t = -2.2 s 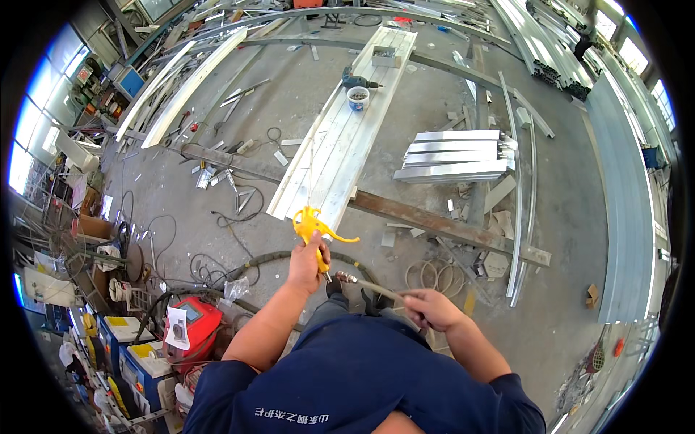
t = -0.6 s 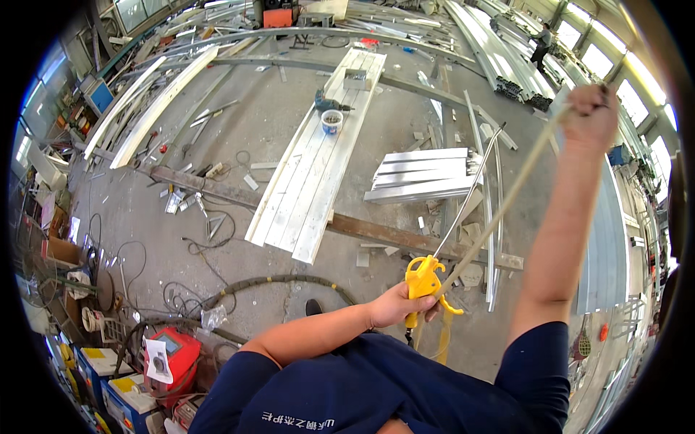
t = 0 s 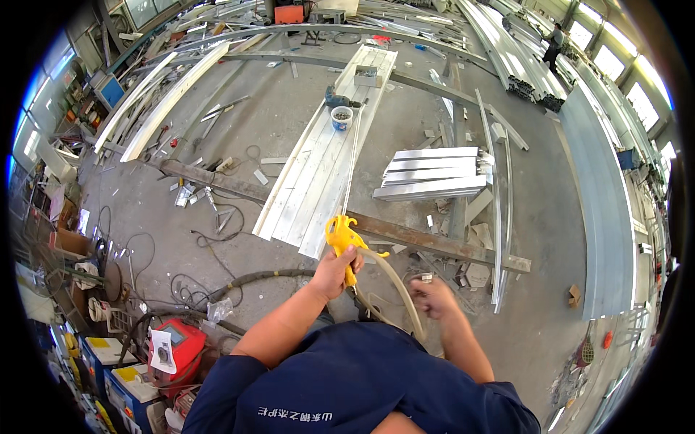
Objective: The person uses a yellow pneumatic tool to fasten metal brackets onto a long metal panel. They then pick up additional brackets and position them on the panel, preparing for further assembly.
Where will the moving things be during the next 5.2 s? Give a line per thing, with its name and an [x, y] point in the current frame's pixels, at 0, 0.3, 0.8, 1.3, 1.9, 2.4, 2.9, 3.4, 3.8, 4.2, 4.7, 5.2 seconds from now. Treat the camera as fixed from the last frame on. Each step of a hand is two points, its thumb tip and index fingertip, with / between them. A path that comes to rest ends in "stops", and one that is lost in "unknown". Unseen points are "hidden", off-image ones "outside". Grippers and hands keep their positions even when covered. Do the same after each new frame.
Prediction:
yellow air blow gun: [342, 235] [333, 244] [247, 221] [253, 223] [260, 182] [279, 171] [311, 154] [289, 144] [293, 146] [294, 146] [296, 147] [288, 141]
beige air hose with metal coupler: [400, 288] [395, 288] [315, 267] [316, 188] [314, 172] [313, 177] [276, 159] [273, 161] [271, 159] [271, 157] [270, 158] [277, 156]
square grey box of rivets: [366, 75] [366, 75] [366, 75] [366, 75] [366, 75] [366, 75] [366, 75] [366, 75] [362, 76] [363, 76] [366, 77] [402, 132]
left hand: [351, 244]/[353, 256] [340, 254]/[345, 265] [254, 225]/[267, 231] [261, 226]/[268, 231] [270, 182]/[274, 187] [281, 175]/[283, 172] [309, 156]/[305, 151] [296, 145]/[293, 150] [300, 146]/[296, 152] [301, 146]/[297, 152] [302, 147]/[299, 151] [297, 143]/[290, 149]
right hand: [414, 282]/[415, 284] [356, 271]/[350, 275] [336, 232]/[340, 239] [371, 135]/[373, 138] [339, 149]/[343, 152] [339, 152]/[342, 154] [323, 148]/[326, 156] [363, 91]/[370, 85] [365, 88]/[366, 82] [366, 89]/[372, 86] [370, 82]/[369, 83] [411, 141]/[408, 143]

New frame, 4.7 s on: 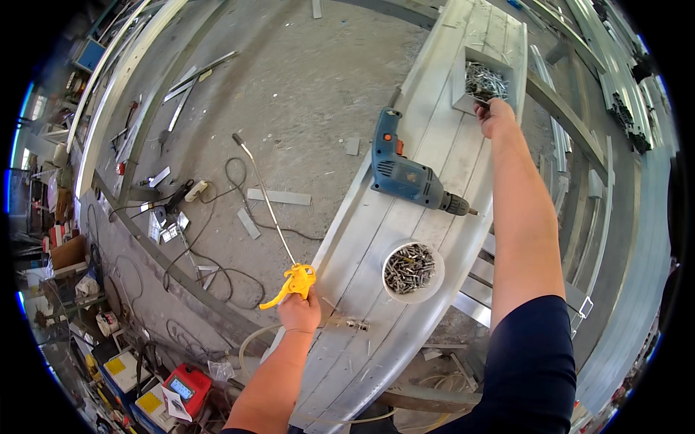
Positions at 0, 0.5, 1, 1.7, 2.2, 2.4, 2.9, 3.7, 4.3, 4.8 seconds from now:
yellow air blow gun: [299, 281] [280, 270] [258, 264] [266, 265] [296, 336] [304, 403] outside outside outside outside
beige air hose with metal coupler: [244, 345] [258, 335] [319, 417] [327, 426] outside outside outside outside outside outside
square grey box of rivets: [483, 84] [520, 301] [442, 337] [459, 326] stops
left hand: [311, 286]/[305, 289] [298, 278]/[285, 279] [281, 270]/[262, 268] [289, 276]/[272, 275] [298, 352]/[287, 349] [321, 418]/[315, 413] outside outside outside outside
right hand: [487, 99]/[482, 96] [522, 326]/[516, 328] [437, 349]/[436, 348] [441, 363]/[431, 364] [449, 387]/[444, 386] [400, 416]/[402, 404] outside outside outside outside

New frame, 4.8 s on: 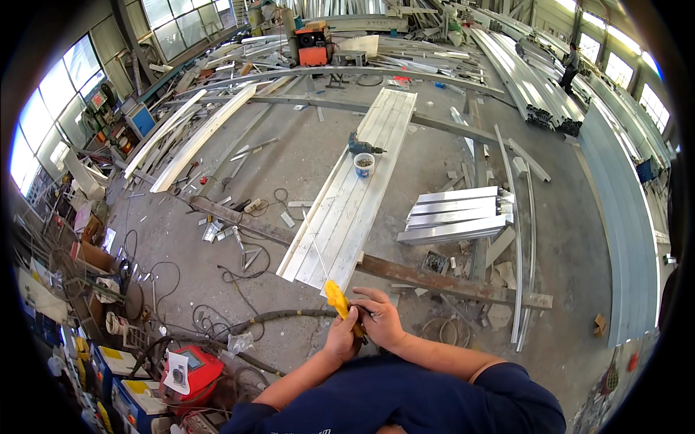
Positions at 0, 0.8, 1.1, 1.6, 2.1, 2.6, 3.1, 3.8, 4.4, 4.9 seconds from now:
yellow air blow gun: [336, 297] [306, 306] [299, 304] [287, 301] [289, 298] [297, 300] [314, 295] [364, 306] [424, 241] [395, 163]
beige air hose with metal coupler: [363, 325] [360, 348] [357, 344] [374, 341] [348, 324] [354, 323] [370, 347] [402, 349] [394, 330] [379, 257]
left hand: [353, 309]/[361, 305] [324, 323]/[330, 339] [317, 316]/[325, 332] [296, 296]/[313, 310] [304, 292]/[320, 305] [318, 294]/[330, 307] [338, 296]/[347, 310] [390, 325]/[388, 317] [329, 319]/[327, 329] [309, 271]/[316, 278]
right hand: [360, 308]/[354, 302] [378, 335]/[385, 347] [375, 340]/[369, 343] [397, 289]/[397, 275] [348, 328]/[348, 316] [356, 327]/[354, 316] [363, 319]/[359, 333] [356, 326]/[366, 297] [416, 238]/[413, 246] [387, 160]/[389, 173]

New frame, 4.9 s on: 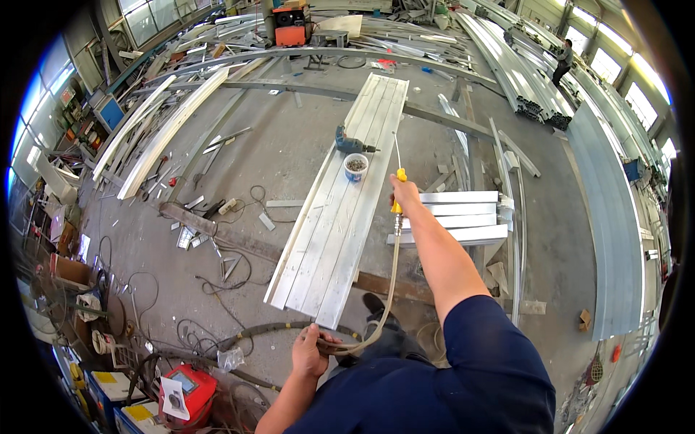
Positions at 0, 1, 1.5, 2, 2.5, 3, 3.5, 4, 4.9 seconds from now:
yellow air blow gun: [401, 179] [393, 144] [399, 146] [397, 145] [397, 151] [405, 160] [411, 151] [409, 128] [378, 116]
beige air hose with metal coupler: [389, 301] [392, 225] [402, 228] [390, 231] [385, 244] [381, 251] [386, 239] [389, 198] [387, 187]
left hand: [311, 325]/[319, 332] [334, 269]/[341, 275] [342, 265]/[350, 271] [357, 251]/[350, 250] [396, 202]/[400, 212] [399, 193]/[403, 204] [401, 173]/[404, 183] [380, 249]/[371, 259] [359, 271]/[354, 276]
right hand: [392, 176]/[394, 190] [385, 143]/[389, 156] [394, 141]/[391, 151] [400, 136]/[385, 145] [392, 149]/[382, 155] [398, 160]/[392, 164] [402, 150]/[402, 156] [402, 131]/[402, 135] [376, 120]/[377, 125]

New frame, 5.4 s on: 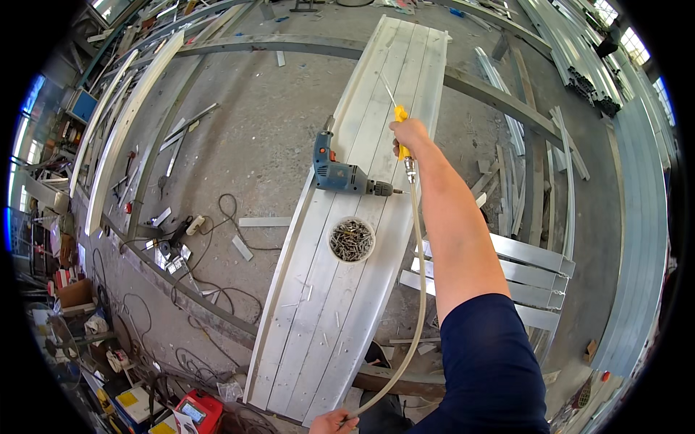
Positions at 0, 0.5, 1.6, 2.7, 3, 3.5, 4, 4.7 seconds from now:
yellow air blow gun: [402, 117] [437, 133] [341, 359] [377, 333] [392, 341] [418, 366] [360, 371] [317, 371]
beige air hose with metal coupler: [421, 304] [418, 321] outside [479, 414] [494, 417] [507, 423] [478, 427] [433, 424]
left hand: [352, 422]/[349, 419] [354, 428]/[349, 423] [352, 409]/[363, 421] [422, 348]/[448, 347] [442, 361]/[470, 363] [467, 375]/[490, 381] [406, 390]/[431, 395] [352, 389]/[375, 393]
right hand: [393, 124]/[395, 135] [424, 134]/[423, 149] [332, 369]/[329, 365] [372, 343]/[381, 343] [390, 351]/[401, 353] [414, 375]/[424, 375] [359, 379]/[370, 380] [314, 378]/[326, 380]

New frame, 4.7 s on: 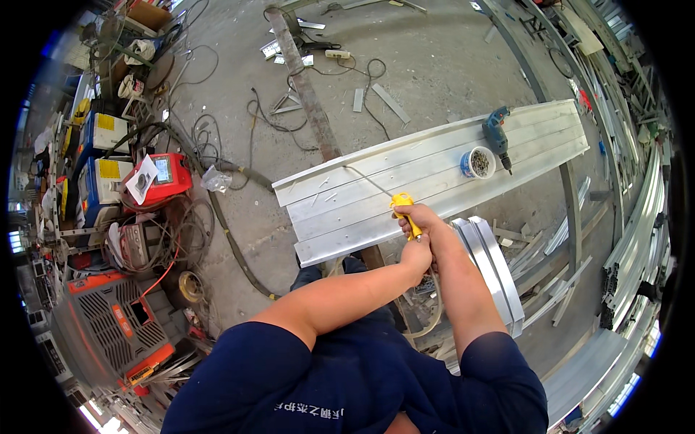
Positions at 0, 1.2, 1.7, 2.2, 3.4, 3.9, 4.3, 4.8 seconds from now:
yellow air blow gun: [402, 204] [382, 229] [461, 205] [449, 215] [360, 299] [350, 314] [353, 292] [356, 204]
beige air hose with metal coupler: [438, 307] [433, 324] [417, 309] [369, 296] [292, 317] [240, 279] [250, 240] [277, 211]
left hand: [426, 232]/[433, 248] [410, 256]/[420, 273] [466, 239]/[460, 257] [427, 251]/[423, 264] [306, 323]/[305, 321] [210, 246]/[214, 231] [176, 168]/[178, 164] [224, 66]/[226, 62]
right hand: [394, 207]/[395, 217] [375, 235]/[377, 243] [456, 201]/[449, 208] [442, 214]/[436, 211] [336, 292]/[342, 287] [339, 313]/[344, 289] [338, 277]/[353, 263] [344, 193]/[350, 197]

